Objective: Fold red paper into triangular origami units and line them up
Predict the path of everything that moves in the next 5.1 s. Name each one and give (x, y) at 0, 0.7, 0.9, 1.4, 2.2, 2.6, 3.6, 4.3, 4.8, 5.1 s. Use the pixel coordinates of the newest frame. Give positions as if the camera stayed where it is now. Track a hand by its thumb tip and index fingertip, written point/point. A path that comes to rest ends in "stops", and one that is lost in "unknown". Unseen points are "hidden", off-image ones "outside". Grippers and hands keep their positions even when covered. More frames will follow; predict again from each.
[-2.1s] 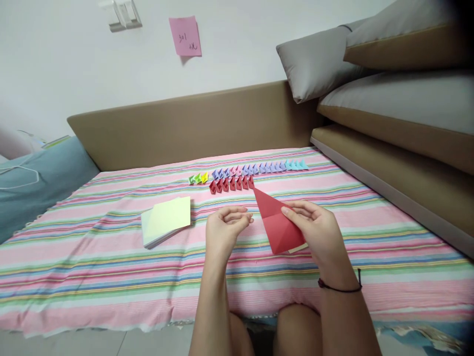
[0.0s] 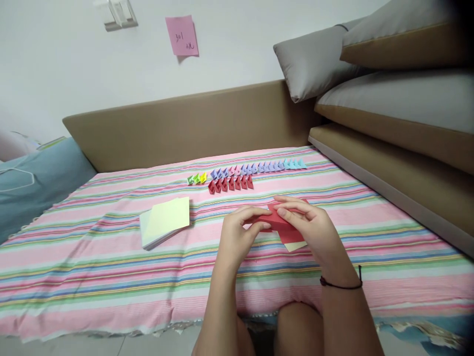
folded red origami paper: (273, 219) (255, 225) (256, 224) (258, 232) (256, 231) (260, 235) (262, 231) (264, 220) (269, 211) (267, 211)
left hand: (269, 223)/(273, 213) (253, 211)/(252, 211) (254, 210)/(254, 211) (263, 221)/(258, 216) (259, 221)/(256, 219) (267, 218)/(267, 222) (265, 213)/(263, 216) (266, 217)/(262, 213) (275, 218)/(269, 211) (265, 208)/(267, 210)
right hand: (278, 211)/(275, 208) (283, 214)/(281, 217) (285, 211)/(281, 210) (278, 218)/(274, 221) (286, 216)/(283, 218) (267, 221)/(266, 227) (273, 216)/(271, 220) (281, 209)/(275, 203) (278, 209)/(282, 194) (275, 209)/(279, 194)

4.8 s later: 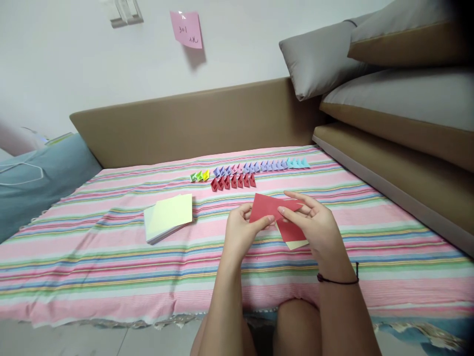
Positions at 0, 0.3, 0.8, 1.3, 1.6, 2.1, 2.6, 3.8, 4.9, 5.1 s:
left hand: (277, 215)/(271, 208) (267, 206)/(269, 208) (257, 200)/(258, 203) (258, 200)/(252, 194) (262, 202)/(258, 195) (261, 201)/(256, 195) (262, 203)/(258, 197) (268, 210)/(265, 192) (266, 213)/(268, 196) (262, 213)/(265, 196)
right hand: (281, 207)/(285, 192) (277, 207)/(282, 192) (268, 209)/(277, 201) (271, 212)/(273, 204) (273, 212)/(274, 203) (272, 208)/(271, 200) (274, 208)/(272, 200) (275, 203)/(270, 204) (281, 207)/(274, 196) (280, 207)/(276, 197)

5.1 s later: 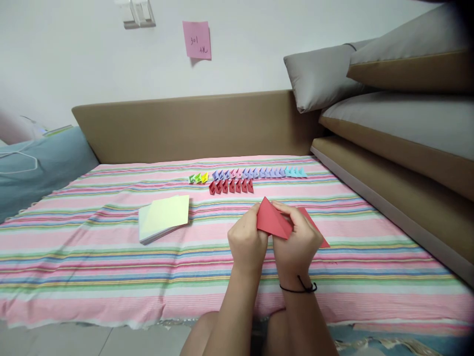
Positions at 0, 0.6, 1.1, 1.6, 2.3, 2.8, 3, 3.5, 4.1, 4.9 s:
folded red origami paper: (272, 220) (271, 221) (264, 222) (267, 231) (270, 230) (269, 235) (268, 236) (262, 226) (258, 233) (283, 222)
left hand: (259, 219)/(263, 202) (261, 219)/(272, 203) (265, 217)/(258, 199) (269, 218)/(268, 214) (256, 211)/(254, 212) (267, 216)/(267, 214) (263, 212)/(265, 216) (256, 208)/(255, 210) (257, 212)/(255, 212) (276, 234)/(264, 223)
right hand: (277, 214)/(273, 204) (284, 218)/(274, 205) (286, 222)/(273, 215) (271, 213)/(269, 210) (279, 209)/(277, 211) (270, 213)/(267, 216) (268, 215)/(266, 217) (275, 213)/(274, 217) (283, 213)/(280, 214) (299, 203)/(299, 200)

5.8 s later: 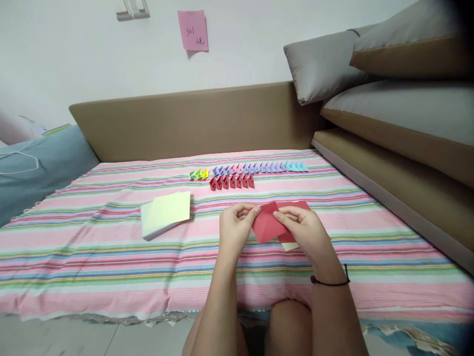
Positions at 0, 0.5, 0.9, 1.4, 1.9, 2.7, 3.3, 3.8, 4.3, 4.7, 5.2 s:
folded red origami paper: (269, 222) (268, 228) (266, 223) (256, 215) (262, 212) (263, 213) (268, 206) (261, 214) (269, 220) (272, 214) (271, 217)
left hand: (262, 209)/(261, 212) (263, 214)/(264, 215) (263, 210)/(262, 211) (250, 204)/(249, 205) (251, 200)/(252, 205) (247, 198)/(246, 201) (264, 209)/(261, 209) (256, 206)/(244, 199) (272, 222)/(270, 204) (271, 225)/(270, 204) (265, 213)/(269, 204)
right hand: (273, 213)/(269, 214) (272, 215)/(268, 217) (275, 211)/(273, 212) (284, 210)/(284, 211) (264, 214)/(271, 223) (266, 215)/(275, 225) (271, 210)/(274, 213) (266, 220)/(267, 207) (281, 205)/(273, 204) (289, 204)/(279, 195) (281, 216)/(280, 212)

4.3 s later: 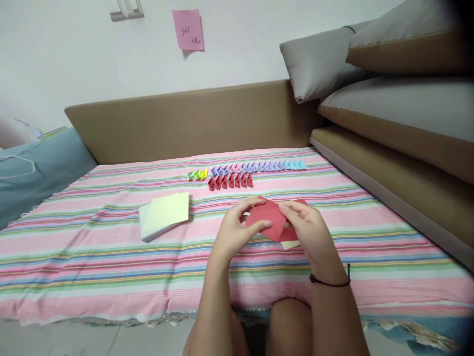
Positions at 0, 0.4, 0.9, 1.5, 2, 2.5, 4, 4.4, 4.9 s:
left hand: (269, 221)/(268, 203) (269, 225)/(267, 203) (263, 213)/(266, 204) (264, 203)/(260, 192) (263, 204)/(265, 198) (267, 205)/(265, 203) (257, 203)/(256, 202) (253, 204)/(252, 204) (252, 203)/(250, 202)
right hand: (279, 204)/(271, 204) (286, 203)/(277, 195) (279, 215)/(278, 211) (277, 203)/(281, 204) (278, 203)/(283, 203) (276, 205)/(282, 205) (269, 207)/(271, 216) (274, 204)/(277, 214) (278, 201)/(273, 208)

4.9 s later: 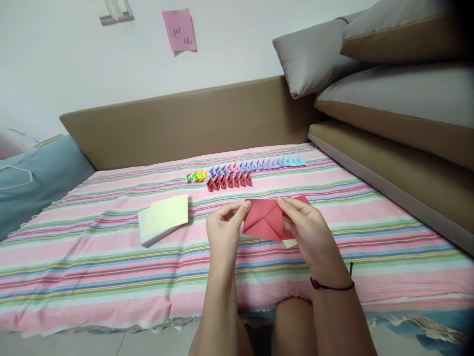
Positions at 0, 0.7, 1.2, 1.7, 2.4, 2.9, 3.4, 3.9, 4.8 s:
folded red origami paper: (264, 219) (253, 203) (254, 202) (245, 202) (242, 200) stops
left hand: (250, 203)/(248, 202) (238, 199)/(235, 196) (237, 198)/(235, 196) (228, 198)/(226, 196) (224, 198)/(221, 196) stops
right hand: (277, 200)/(272, 207) (257, 207)/(251, 204) (250, 205)/(248, 202) (237, 212)/(233, 211) (232, 218)/(227, 220) (231, 220)/(226, 222) (231, 221)/(226, 224) (234, 220)/(231, 225) (249, 220)/(247, 217)

